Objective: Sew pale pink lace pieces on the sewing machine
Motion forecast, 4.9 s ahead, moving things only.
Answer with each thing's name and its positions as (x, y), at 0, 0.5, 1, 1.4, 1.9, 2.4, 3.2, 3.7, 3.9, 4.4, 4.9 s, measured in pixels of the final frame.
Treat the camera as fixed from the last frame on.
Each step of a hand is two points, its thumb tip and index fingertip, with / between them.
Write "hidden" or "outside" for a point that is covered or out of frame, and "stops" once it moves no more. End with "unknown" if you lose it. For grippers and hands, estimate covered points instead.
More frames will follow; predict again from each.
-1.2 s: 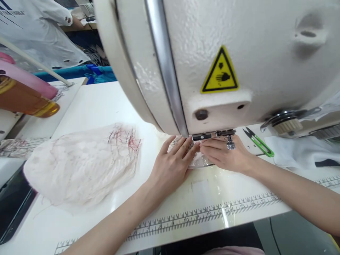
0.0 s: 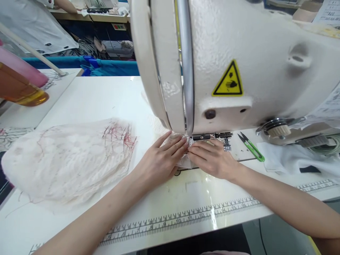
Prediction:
pale pink lace piece: (175, 143) (176, 144) (175, 141) (173, 141) (171, 139) (171, 139) (170, 140) (170, 140) (171, 140) (169, 137) (169, 135)
left hand: (176, 158)/(190, 145) (183, 158)/(190, 145) (186, 159)/(190, 144) (187, 159)/(192, 146) (185, 158)/(192, 151) (183, 155)/(185, 154) (185, 162)/(184, 158) (185, 166)/(193, 147) (185, 166)/(193, 148) (186, 164)/(193, 146) (187, 163)/(194, 145)
right hand: (198, 153)/(191, 156) (200, 152)/(190, 155) (201, 150)/(195, 150) (202, 147)/(196, 147) (203, 147)/(195, 145) (201, 150)/(192, 153) (191, 164)/(189, 169) (192, 166)/(190, 169) (193, 165)/(191, 168) (195, 162)/(191, 167) (198, 158)/(193, 162)

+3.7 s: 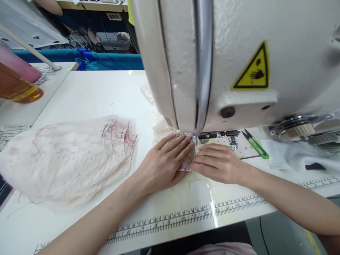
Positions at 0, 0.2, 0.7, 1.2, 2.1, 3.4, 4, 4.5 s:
pale pink lace piece: (173, 137) (173, 138) (171, 134) (171, 133) (168, 130) (165, 128) (165, 127) (166, 126)
left hand: (189, 165)/(196, 145) (188, 164)/(196, 145) (189, 162)/(196, 144) (190, 161)/(197, 143) (192, 161)/(198, 149) (187, 153)/(190, 145) stops
right hand: (196, 164)/(194, 167) (196, 164)/(195, 166) (198, 161)/(195, 165) (202, 156)/(197, 161) (205, 147)/(203, 150) (203, 147)/(195, 148) (204, 140)/(193, 141) (201, 140)/(196, 139)

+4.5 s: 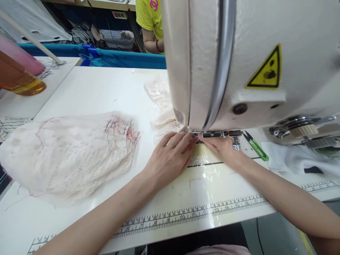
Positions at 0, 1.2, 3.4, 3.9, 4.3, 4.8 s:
pale pink lace piece: (169, 124) (167, 126) (174, 131) stops
pale pink lace piece: (70, 155) (70, 155) outside outside (88, 183) (197, 192)
left hand: (191, 151)/(197, 140) (191, 150)/(194, 139) outside unknown
right hand: (203, 139)/(198, 139) (201, 147)/(197, 139) (211, 145)/(207, 144) (208, 147)/(207, 145) (209, 142)/(207, 140) (215, 142)/(203, 143)

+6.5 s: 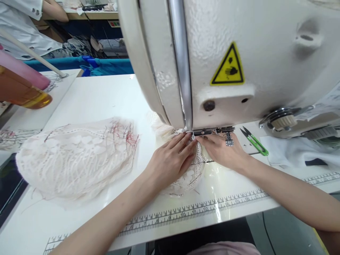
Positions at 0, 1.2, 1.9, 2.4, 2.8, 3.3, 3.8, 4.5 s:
pale pink lace piece: (186, 166) (186, 158) (181, 151) (182, 149) (182, 149) (176, 145) (177, 142) (178, 141)
left hand: (194, 155)/(197, 141) (189, 174)/(189, 168) (188, 167)/(195, 162) (189, 168)/(197, 157) (189, 163)/(199, 153) (185, 162)/(188, 161) (180, 157)/(188, 151) (189, 159)/(193, 143)
right hand: (208, 142)/(195, 139) (204, 158)/(203, 161) (203, 161)/(198, 162) (202, 160)/(199, 160) (203, 153)/(201, 153) (198, 157)/(193, 160) (198, 151)/(193, 156) (202, 148)/(197, 150)

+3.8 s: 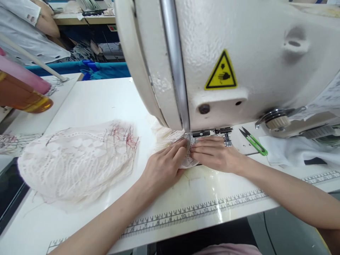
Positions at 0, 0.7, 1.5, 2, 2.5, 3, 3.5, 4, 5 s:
pale pink lace piece: (176, 143) (177, 143) (175, 140) (173, 140) (171, 138) (169, 136) (171, 138) (171, 138) (168, 135)
left hand: (180, 159)/(188, 153) (189, 160)/(193, 144) (191, 156)/(195, 141) (187, 157)/(192, 151) (183, 155)/(191, 149) (181, 154)/(191, 145) (186, 156)/(193, 143) (188, 155)/(193, 142) (187, 154)/(191, 149)
right hand: (198, 152)/(193, 157) (201, 149)/(196, 151) (204, 142)/(197, 146) (206, 143)/(195, 147) (197, 151)/(189, 154) (197, 151)/(189, 153) (202, 148)/(194, 152) (206, 143)/(199, 145) (203, 146)/(194, 150)

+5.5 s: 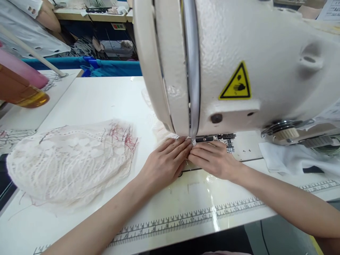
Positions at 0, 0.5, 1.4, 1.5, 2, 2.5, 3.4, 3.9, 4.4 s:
left hand: (186, 157)/(194, 147) (187, 158)/(195, 147) (189, 158)/(194, 146) (190, 158)/(195, 146) (191, 156)/(194, 143) (191, 157)/(193, 145) (191, 155)/(192, 143) (190, 154)/(189, 142) unknown
right hand: (197, 155)/(191, 158) (201, 154)/(190, 157) (203, 145)/(195, 148) (204, 144)/(194, 147) (203, 140)/(196, 144) (198, 155)/(196, 146) (196, 154)/(194, 140) (203, 145)/(199, 141) (204, 147)/(202, 145)

